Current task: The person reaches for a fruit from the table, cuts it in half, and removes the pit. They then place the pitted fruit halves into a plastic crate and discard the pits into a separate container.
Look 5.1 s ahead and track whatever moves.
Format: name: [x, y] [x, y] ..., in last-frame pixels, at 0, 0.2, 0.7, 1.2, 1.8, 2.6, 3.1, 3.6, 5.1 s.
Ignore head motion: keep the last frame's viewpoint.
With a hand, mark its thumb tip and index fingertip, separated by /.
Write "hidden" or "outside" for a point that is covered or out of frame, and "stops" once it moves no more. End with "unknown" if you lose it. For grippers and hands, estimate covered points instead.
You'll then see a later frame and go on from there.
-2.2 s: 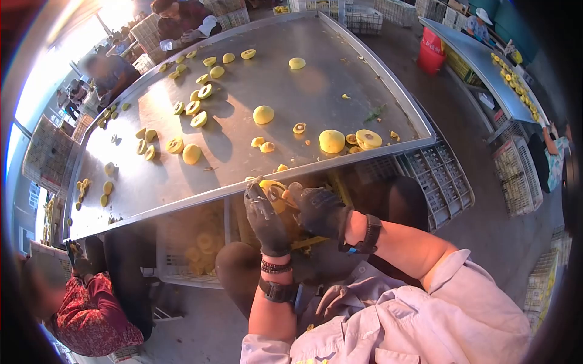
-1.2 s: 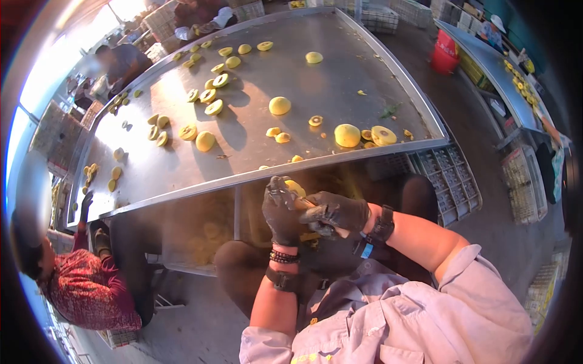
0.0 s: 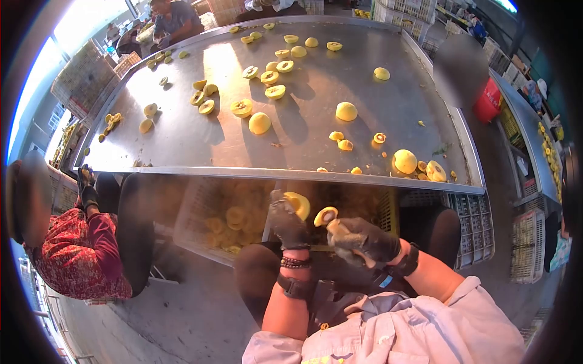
wooden-handled pitting knife: [346, 237] [357, 238] [293, 174] [252, 127] [333, 196] [382, 205] [373, 213] [363, 208] [361, 219]
yellow peach half: [297, 205] [248, 196] hidden hidden hidden hidden hidden hidden hidden
yellow peach half: [260, 123] [260, 123] [260, 123] [279, 149] [312, 194] [353, 195] [346, 196] [337, 194] [334, 198]
left hand: [281, 193]/[284, 193] [234, 204]/[249, 191] [253, 196]/[256, 184] [248, 199]/[256, 190] [295, 199]/[306, 178] [363, 195]/[361, 180] [363, 201]/[355, 185] [360, 205]/[347, 183] [346, 202]/[338, 190]
right hand: [335, 242]/[335, 243] [352, 237]/[344, 228] [309, 179]/[297, 167] [256, 130]/[253, 121] [318, 209]/[310, 182] [383, 217]/[385, 202] [377, 230]/[373, 214] [369, 228]/[364, 209] [360, 232]/[359, 219]

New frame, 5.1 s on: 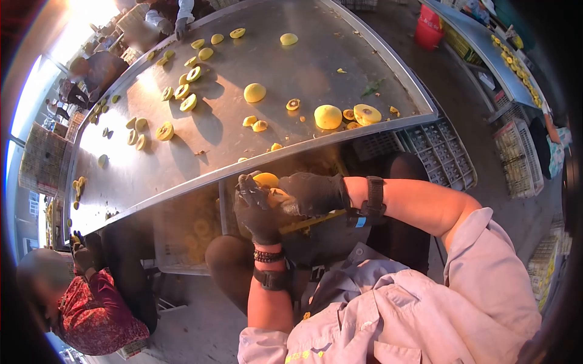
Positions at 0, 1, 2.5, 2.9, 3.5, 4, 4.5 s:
wooden-handled pitting knife: [282, 197] [172, 131] [232, 175] [250, 174] [258, 178] [288, 184] [295, 183]
yellow peach half: [165, 132] [165, 132] [276, 153] [271, 163] [265, 177] [278, 184] [275, 181]
left hand: [261, 185]/[251, 176] [189, 202]/[207, 189] [214, 190]/[214, 185] [212, 185]/[213, 177] [227, 187]/[225, 170] [253, 176]/[252, 166] [269, 173]/[268, 165]
right hand: [285, 209]/[281, 197] [178, 139]/[177, 128] [239, 188]/[221, 173] [251, 188]/[249, 177] [267, 193]/[257, 172] [301, 198]/[292, 179] [303, 197]/[295, 182]

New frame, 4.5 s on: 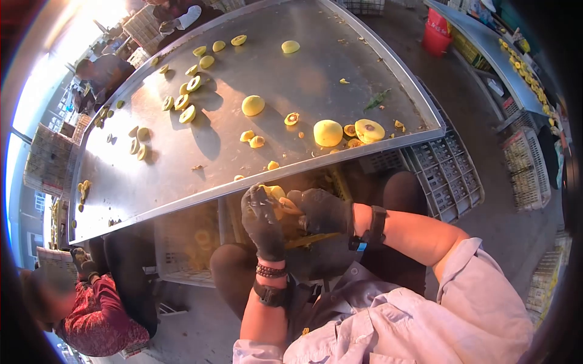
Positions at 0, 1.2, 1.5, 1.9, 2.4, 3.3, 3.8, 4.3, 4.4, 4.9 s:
wooden-handled pitting knife: [290, 206] [294, 227] [235, 209] [174, 109] [175, 166] [231, 197] [237, 217] [252, 218] [250, 220] [251, 201]
yellow peach half: [274, 197] [179, 227] hidden hidden hidden hidden hidden hidden hidden hidden
yellow peach half: [188, 115] [188, 115] [188, 115] [188, 115] [168, 170] [219, 201] [226, 201] [240, 195] [239, 195] [168, 230]
left hand: [263, 196]/[262, 187] [156, 241]/[169, 224] [169, 222]/[187, 207] [178, 206]/[199, 194] [168, 218]/[161, 207] [221, 205]/[193, 197] [216, 203]/[209, 194] [234, 198]/[218, 185] [235, 198]/[217, 183] [156, 237]/[171, 216]
right hand: [297, 221]/[290, 205] [302, 239]/[296, 226] [247, 205]/[239, 202] [178, 114]/[176, 105] [160, 168]/[168, 173] [239, 207]/[232, 194] [240, 238]/[238, 228] [251, 235]/[252, 232] [244, 237]/[249, 235] [261, 212]/[254, 197]

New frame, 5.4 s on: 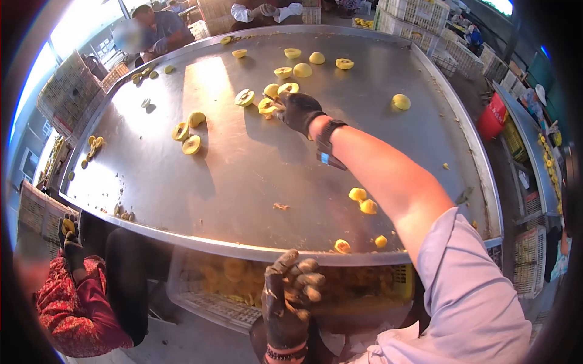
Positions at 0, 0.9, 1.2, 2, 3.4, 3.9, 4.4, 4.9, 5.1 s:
wooden-handled pitting knife: [279, 107] [300, 263] [347, 278] [372, 291] [393, 257] [308, 93] [287, 85] [292, 253] [333, 255]
yellow peach half: [268, 106] [294, 266] [307, 267] [345, 262] hidden hidden hidden hidden hidden
yellow peach half: [288, 89] [288, 89] [288, 89] [288, 89] [288, 89] [288, 89] [287, 97] [295, 267] [302, 283]
left hand: [267, 273]/[292, 258] [311, 281]/[273, 267] [330, 282]/[291, 272] [356, 282]/[345, 279] [233, 301]/[252, 283] [271, 269]/[295, 251] [264, 246]/[290, 233] [318, 273]/[276, 263] [330, 282]/[277, 282]
right hand: [275, 114]/[281, 104] [304, 288]/[289, 263] [347, 293]/[345, 274] [374, 304]/[370, 289] [405, 269]/[393, 251] [308, 102]/[309, 93] [285, 97]/[290, 85] [304, 275]/[293, 255] [339, 278]/[338, 248]

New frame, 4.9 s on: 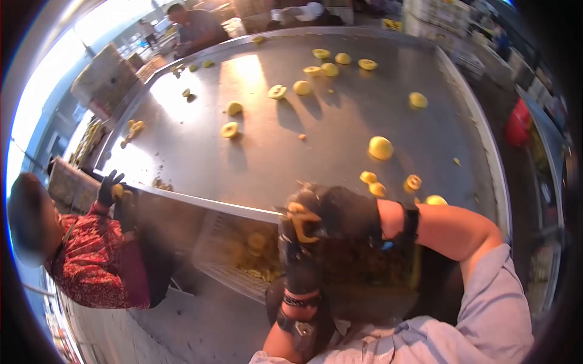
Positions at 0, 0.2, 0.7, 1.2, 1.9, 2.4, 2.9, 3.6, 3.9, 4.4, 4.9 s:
wooden-handled pitting knife: [301, 209] [329, 207] [355, 242] [366, 253] [373, 243] [373, 263] [385, 282] [380, 259] [383, 278] [362, 228] [394, 239]
yellow peach half: [302, 223] [306, 237] [339, 248] [359, 251] [368, 244] [366, 248] [370, 250] hidden hidden hidden hidden
peach pit with yellow flesh: hidden hidden hidden hidden hidden hidden hidden [366, 261] [372, 278] [348, 214] [377, 244]
left hand: [323, 235]/[288, 217] [329, 240]/[284, 226] [353, 245]/[321, 228] [357, 248]/[346, 237] [362, 245]/[354, 225] [359, 245]/[347, 230] [359, 247]/[360, 233] [296, 236]/[314, 222] [291, 233]/[308, 223] [336, 234]/[335, 218] [369, 248]/[369, 232]
right hand: [308, 229]/[301, 210] [333, 228]/[334, 203] [365, 254]/[365, 240] [370, 268]/[368, 252] [378, 262]/[378, 243] [371, 273]/[368, 264] [375, 291]/[379, 295] [387, 262]/[389, 258] [387, 282]/[384, 273] [363, 243]/[361, 226] [397, 252]/[388, 232]

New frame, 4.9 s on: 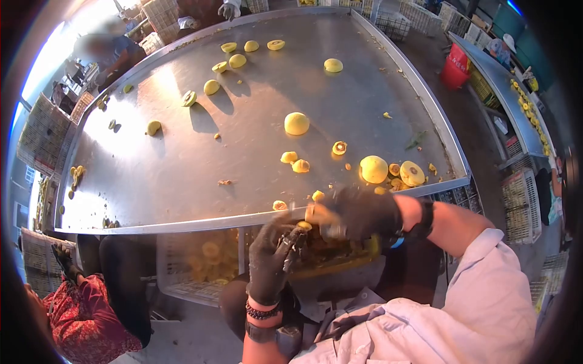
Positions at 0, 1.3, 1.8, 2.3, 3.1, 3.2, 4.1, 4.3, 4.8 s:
wooden-handled pitting knife: [321, 215] [312, 215] [317, 246] [306, 229] [303, 234] [304, 236] [304, 235] [314, 235] [324, 238]
yellow peach half: [297, 124] [298, 222] [280, 220] [286, 217] [287, 215] [287, 214] [287, 215] [296, 216] [299, 221]
left hand: [294, 231]/[291, 215] [325, 245]/[308, 217] [304, 245]/[258, 237] [307, 237]/[276, 222] [300, 228]/[271, 218] [300, 228]/[274, 216] [302, 230]/[283, 215] [310, 235]/[284, 216] [296, 230]/[285, 211]
right hand: [328, 229]/[312, 209] [313, 231]/[311, 209] [314, 261]/[315, 242] [322, 238]/[316, 223] [320, 248]/[313, 232] [322, 250]/[315, 234] [322, 241]/[309, 230] [325, 249]/[307, 236] [329, 255]/[327, 249]

